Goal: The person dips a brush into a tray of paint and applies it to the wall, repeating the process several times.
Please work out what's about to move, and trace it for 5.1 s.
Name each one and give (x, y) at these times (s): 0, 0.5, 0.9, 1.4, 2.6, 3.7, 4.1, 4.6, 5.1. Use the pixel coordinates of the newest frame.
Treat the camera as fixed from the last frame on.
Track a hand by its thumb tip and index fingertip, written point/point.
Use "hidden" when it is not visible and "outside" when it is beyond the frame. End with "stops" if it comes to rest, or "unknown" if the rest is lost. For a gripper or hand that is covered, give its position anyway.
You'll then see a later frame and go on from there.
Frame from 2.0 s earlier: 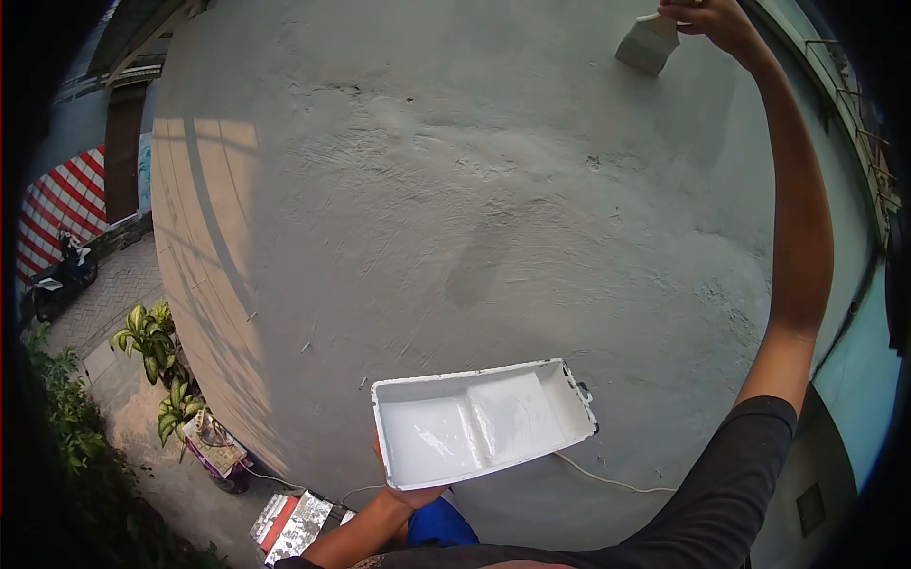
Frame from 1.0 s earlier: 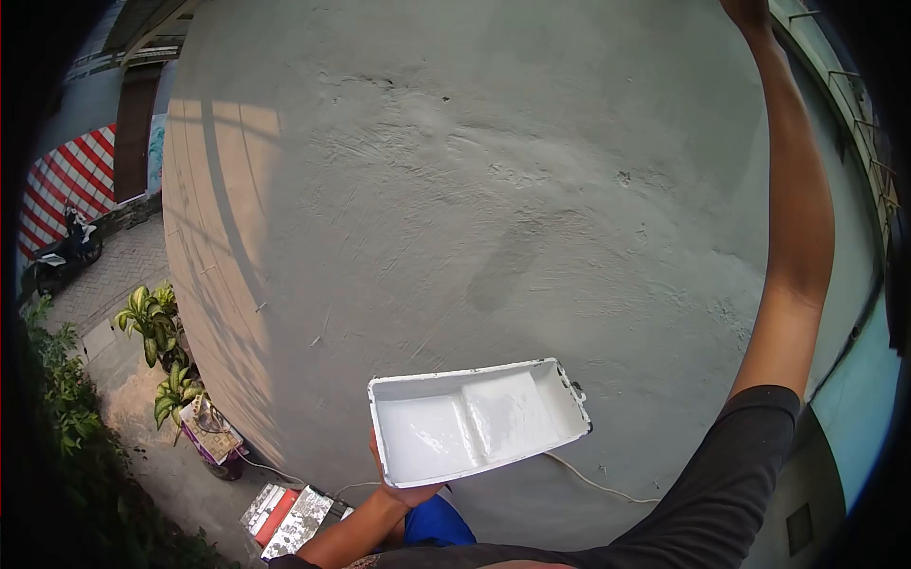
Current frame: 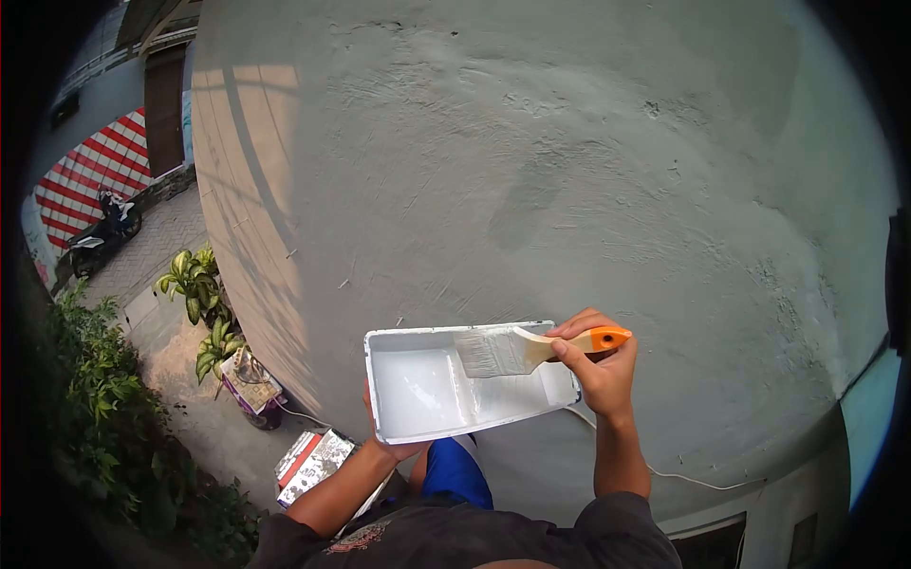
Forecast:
white paint tray: (467, 381) (461, 396) (472, 410) (461, 406) (476, 407) (484, 410) (484, 407) (473, 401) (482, 406)
paintbrush with orange-tipped handle: (538, 349) (517, 378) (477, 390) (465, 388) (551, 386) (553, 400) (546, 388) (545, 399) (536, 388)
left hand: (400, 376)/(436, 369) (388, 388)/(436, 375) (387, 394)/(447, 381) (380, 405)/(433, 378) (385, 397)/(439, 385) (401, 402)/(452, 393) (418, 404)/(454, 395) (379, 397)/(441, 388) (398, 401)/(447, 394)
right hand: (555, 343)/(561, 337) (535, 362)/(541, 358) (472, 381)/(482, 374) (459, 380)/(467, 373) (577, 371)/(579, 368) (571, 408)/(577, 402) (565, 389)/(569, 384) (564, 398)/(570, 391) (556, 393)/(563, 381)

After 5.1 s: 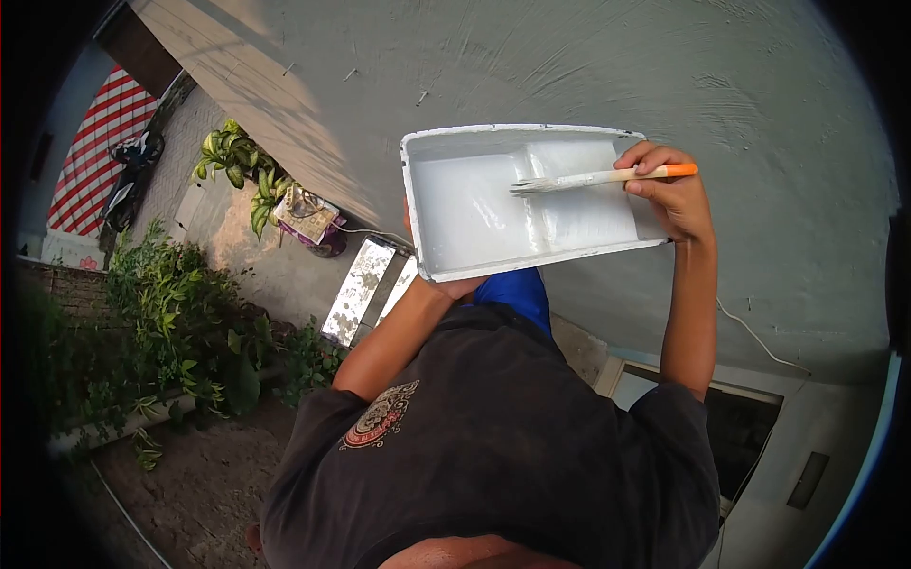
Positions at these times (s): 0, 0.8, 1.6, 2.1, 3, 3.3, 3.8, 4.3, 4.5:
white paint tray: (530, 199) (524, 193) (531, 202) (522, 200) (520, 199) (523, 202) (554, 186) (709, 107) (732, 98)
paintbrush with orange-tipped handle: (601, 178) (628, 193) (591, 138) (563, 199) (565, 168) (566, 165) (657, 172) hidden hidden
left hand: (420, 199)/(482, 184) (426, 192)/(488, 173) (404, 197)/(482, 172) (399, 193)/(475, 162) (403, 192)/(481, 163) (398, 200)/(478, 169) (453, 184)/(507, 176) (519, 20)/(659, 56) outside/(691, 31)
right hand: (628, 189)/(638, 173) (659, 199)/(662, 192) (593, 141)/(601, 131) (561, 213)/(576, 194) (570, 143)/(578, 143) (569, 138)/(578, 138) (697, 149)/(691, 152) unknown

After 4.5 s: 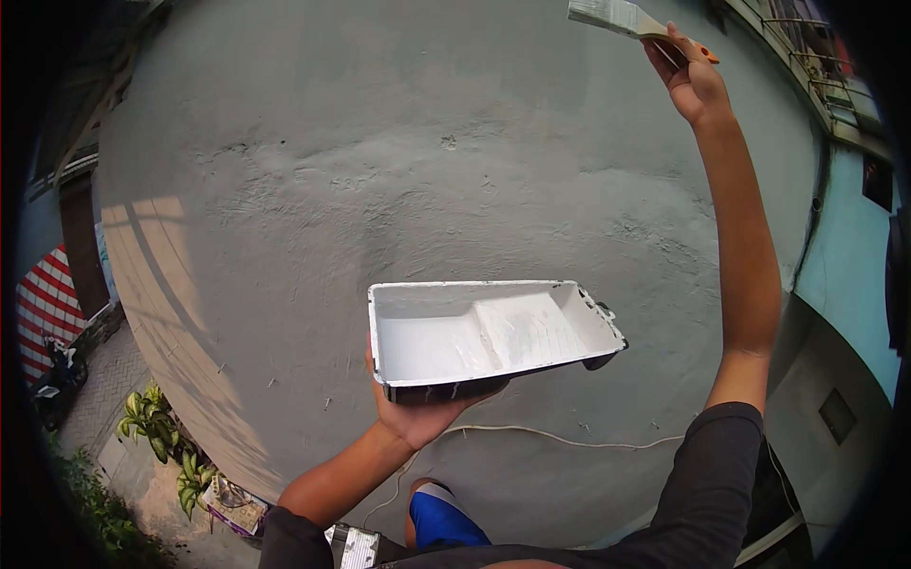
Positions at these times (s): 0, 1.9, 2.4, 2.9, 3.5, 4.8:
paintbrush with orange-tipped handle: (641, 26) (529, 46) hidden hidden outside hidden
right hand: (670, 27)/(661, 31) (532, 27)/(536, 24) outside outside outside unknown

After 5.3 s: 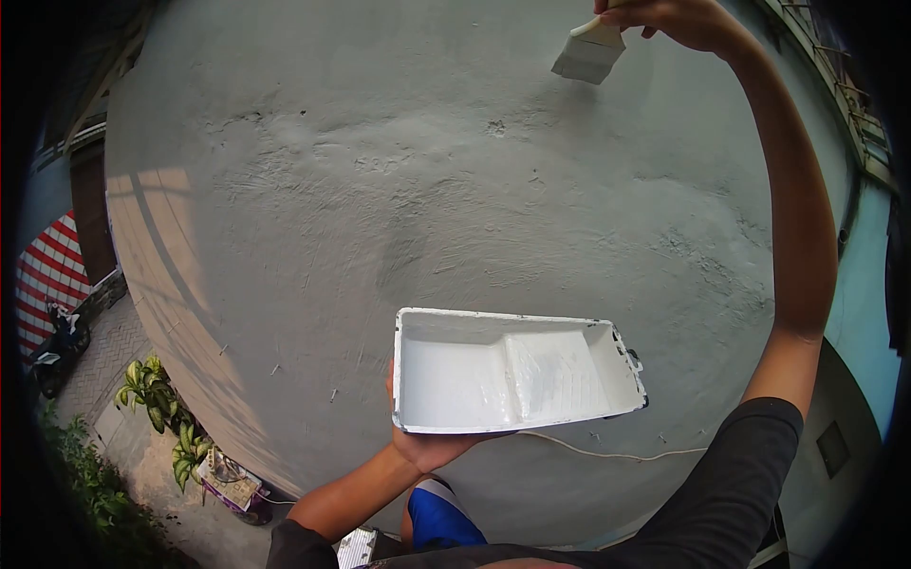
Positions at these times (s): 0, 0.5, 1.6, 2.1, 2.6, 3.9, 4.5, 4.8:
white paint tray: (514, 371) hidden (515, 380) (520, 384) (495, 399) (500, 393) (485, 395) (480, 393)
paintbrush with orange-tipped handle: (599, 37) hidden (653, 70) (643, 107) (628, 154) hidden (646, 14) (639, 60)
right hand: (607, 10)/(612, 10) outside (660, 56)/(663, 48) outside (633, 138)/(637, 133) outside (659, 3)/(662, 3) outside

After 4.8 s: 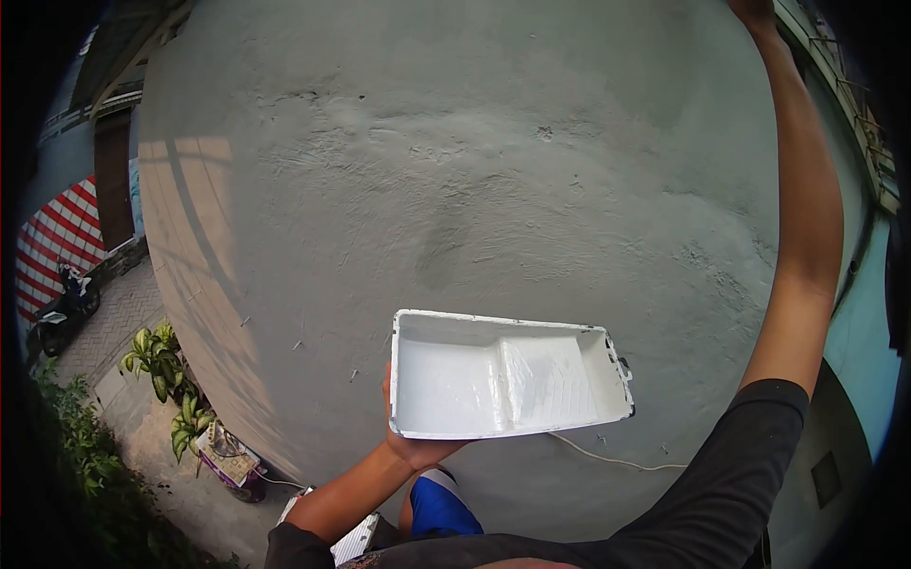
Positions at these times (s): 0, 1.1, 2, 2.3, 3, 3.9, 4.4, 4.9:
white paint tray: (507, 376) (442, 389) (403, 434) (388, 446) (361, 500) (354, 505) stops
paintbrush with orange-tipped handle: (675, 86) (555, 353) (474, 425) (450, 437) (385, 473) stops
left hand: (394, 365)/(468, 356) (358, 398)/(409, 386) (330, 439)/(364, 426) (315, 453)/(344, 439) (299, 523)/(305, 528) (277, 524)/(295, 528) (281, 517)/(290, 524) (286, 513)/(285, 523)
right hand: outside (580, 361)/(583, 348) (499, 421)/(508, 390) (477, 445)/(459, 428) (404, 468)/(384, 463) (384, 467)/(375, 461) (384, 472)/(377, 465) (385, 473)/(383, 460)

